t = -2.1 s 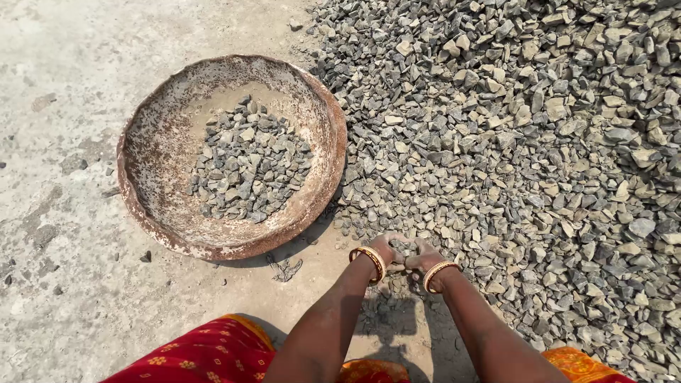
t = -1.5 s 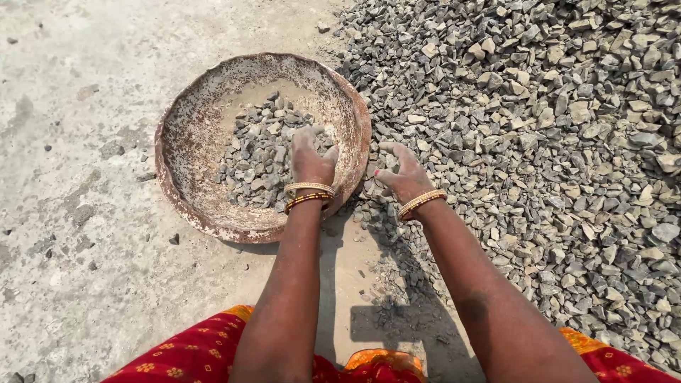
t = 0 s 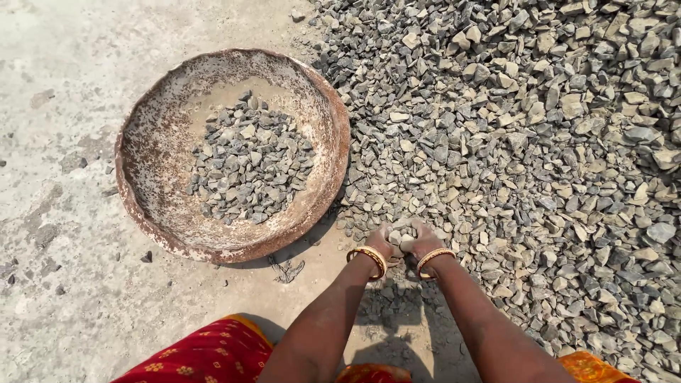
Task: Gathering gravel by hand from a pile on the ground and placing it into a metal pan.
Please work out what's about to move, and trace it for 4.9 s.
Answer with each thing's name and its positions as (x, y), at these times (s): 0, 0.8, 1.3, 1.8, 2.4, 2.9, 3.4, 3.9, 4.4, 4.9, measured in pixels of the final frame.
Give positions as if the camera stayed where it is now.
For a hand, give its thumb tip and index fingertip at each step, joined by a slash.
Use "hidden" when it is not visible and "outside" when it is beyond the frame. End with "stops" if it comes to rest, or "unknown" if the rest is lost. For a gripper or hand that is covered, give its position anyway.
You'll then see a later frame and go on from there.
handful of gray gravel: hidden hidden (392, 249) (397, 258) (365, 164) hidden hidden hidden hidden hidden
handful of gray gravel: hidden hidden hidden hidden hidden hidden (401, 269) (399, 257) (378, 181) hidden
left hand: (392, 247)/(384, 222) (363, 192)/(350, 170) (367, 269)/(365, 234) (384, 273)/(382, 244) (359, 178)/(359, 145) (373, 216)/(359, 193) (375, 272)/(382, 245) (390, 272)/(381, 241) (372, 186)/(370, 163) (360, 181)/(353, 169)
right hand: (401, 245)/(404, 224) (389, 185)/(397, 170) (399, 283)/(415, 227) (401, 280)/(413, 240) (363, 185)/(365, 158) (398, 212)/(418, 203) (415, 312)/(422, 293) (388, 286)/(414, 265) (381, 201)/(391, 172) (404, 174)/(409, 163)

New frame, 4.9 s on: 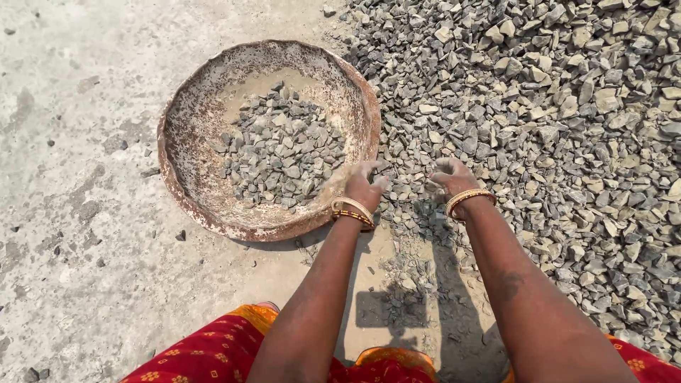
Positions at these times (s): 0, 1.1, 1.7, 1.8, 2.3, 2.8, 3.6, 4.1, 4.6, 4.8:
handful of gray gravel: hidden (425, 237) (414, 185) (396, 150) hidden hidden hidden hidden hidden hidden
handful of gray gravel: hidden hidden hidden hidden hidden hidden (413, 241) (376, 160) hidden hidden
left hand: (386, 180)/(379, 167) (416, 261)/(418, 234) (411, 205)/(404, 172) (391, 171)/(384, 136) (411, 218)/(400, 197) (383, 223)/(359, 226) (404, 246)/(390, 231) (360, 150)/(356, 129) (396, 243)/(385, 211) (371, 276)/(365, 230)
right hand: (431, 175)/(436, 163) (417, 268)/(430, 239) (421, 195)/(420, 171) (403, 166)/(406, 130) (435, 206)/(447, 193) (431, 247)/(455, 224) (415, 258)/(422, 236) (392, 162)/(389, 131) (432, 226)/(451, 202) (443, 281)/(448, 229)

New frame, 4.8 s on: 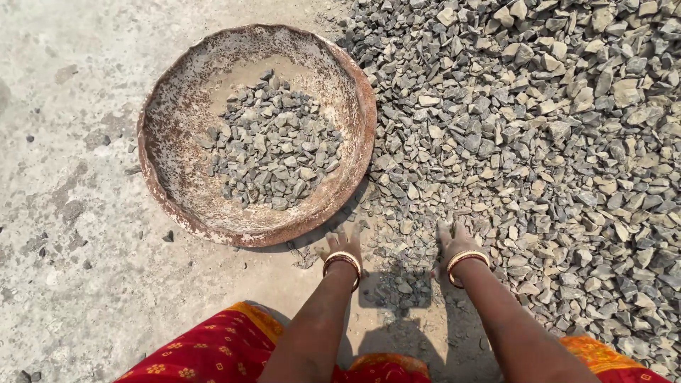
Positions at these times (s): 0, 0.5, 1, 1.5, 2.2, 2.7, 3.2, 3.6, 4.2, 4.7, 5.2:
handful of gray gravel: hidden (410, 239) (417, 229) (326, 143) hidden hidden hidden hidden hidden hidden hidden
handful of gray gravel: hidden hidden hidden hidden hidden (414, 216) (409, 201) (342, 122) hidden hidden hidden
handful of gray gravel: hidden hidden hidden hidden hidden hidden hidden hidden (407, 252) (406, 257) (387, 147)
left hand: (361, 271)/(354, 223) (396, 257)/(398, 228) (408, 240)/(417, 218) (297, 119)/(260, 98) (385, 216)/(358, 194) (407, 239)/(395, 200) (405, 212)/(410, 187) (320, 96)/(303, 69) (380, 273)/(383, 235) (397, 266)/(395, 237) (378, 156)/(369, 112)
right hand: (435, 277)/(441, 221) (427, 277)/(428, 233) (423, 248)/(431, 215) (370, 135)/(379, 88) (457, 232)/(477, 200) (410, 239)/(437, 215) (416, 212)/(424, 191) (368, 109)/(380, 67) (423, 305)/(428, 244) (401, 274)/(420, 244) (385, 172)/(402, 125)

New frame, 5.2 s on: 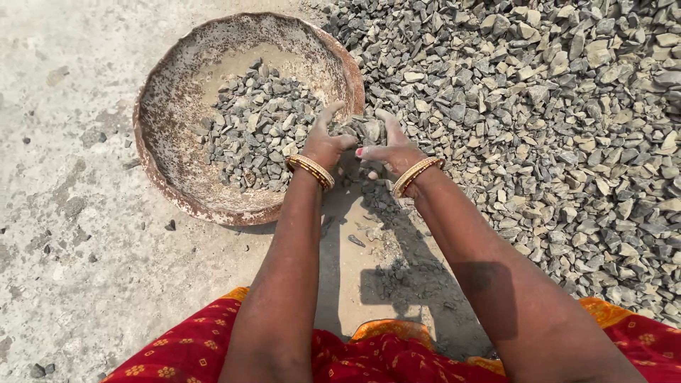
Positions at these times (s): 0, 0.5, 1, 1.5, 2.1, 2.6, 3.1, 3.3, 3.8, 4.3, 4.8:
handful of gray gravel: hidden hidden hidden hidden (423, 204) (425, 201) (326, 107) hidden hidden hidden hidden
handful of gray gravel: hidden hidden hidden hidden hidden hidden hidden hidden (417, 217) (420, 222) (403, 176)
left hand: (353, 143)/(342, 103) (406, 207)/(396, 180) (398, 229)/(379, 197) (398, 226)/(379, 196) (409, 229)/(397, 190) (419, 215)/(418, 189) (303, 104)/(268, 80) (328, 126)/(314, 108) (407, 240)/(390, 197) (407, 237)/(411, 209) (403, 183)/(406, 161)
right hand: (359, 156)/(374, 113) (479, 168)/(507, 153) (521, 181)/(575, 180) (422, 195)/(444, 165) (430, 219)/(479, 182) (427, 217)/(440, 186) (354, 121)/(361, 75) (381, 128)/(388, 101) (425, 246)/(453, 202) (417, 245)/(434, 210) (407, 186)/(406, 162)

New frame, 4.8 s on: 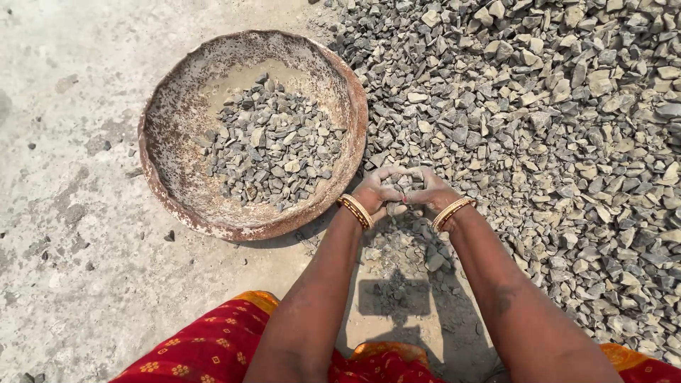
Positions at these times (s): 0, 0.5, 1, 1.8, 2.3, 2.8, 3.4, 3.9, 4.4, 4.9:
handful of gray gravel: hidden hidden (414, 250) (401, 200) hidden hidden hidden hidden hidden hidden
handful of gray gravel: hidden hidden hidden hidden hidden (409, 236) (407, 234) (390, 177) hidden hidden
left hand: (402, 195)/(407, 172) (369, 159)/(362, 145) (375, 246)/(379, 217) (399, 224)/(392, 187) (313, 134)/(283, 114) (381, 243)/(370, 206) (396, 243)/(392, 221) (389, 182)/(389, 168) (383, 194)/(372, 179) (386, 254)/(387, 230)
right hand: (407, 197)/(406, 174) (418, 176)/(441, 158) (429, 274)/(450, 263) (408, 212)/(424, 187) (385, 138)/(393, 113) (434, 275)/(436, 257) (399, 248)/(430, 231) (395, 183)/(398, 165) (410, 186)/(423, 179) (399, 270)/(416, 240)

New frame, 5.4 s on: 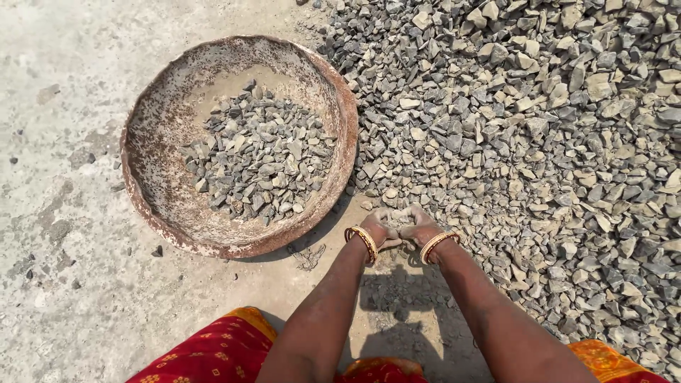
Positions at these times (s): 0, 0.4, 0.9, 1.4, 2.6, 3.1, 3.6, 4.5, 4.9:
handful of gray gravel: (397, 219) (316, 140) hidden hidden hidden hidden hidden hidden hidden
handful of gray gravel: hidden hidden hidden hidden hidden hidden (412, 208) (321, 126) hidden
left hand: (394, 233)/(395, 211) (277, 115)/(253, 88) (399, 224)/(384, 200) (374, 194)/(345, 188) (314, 126)/(290, 102) (399, 228)/(385, 199) (402, 231)/(384, 188) (298, 104)/(280, 84) (401, 218)/(387, 196)
right hand: (397, 234)/(398, 216) (334, 143)/(346, 86) (449, 181)/(455, 164) (439, 161)/(476, 123) (331, 141)/(327, 89) (446, 200)/(481, 185) (408, 239)/(446, 195) (338, 129)/(348, 77) (449, 192)/(474, 178)

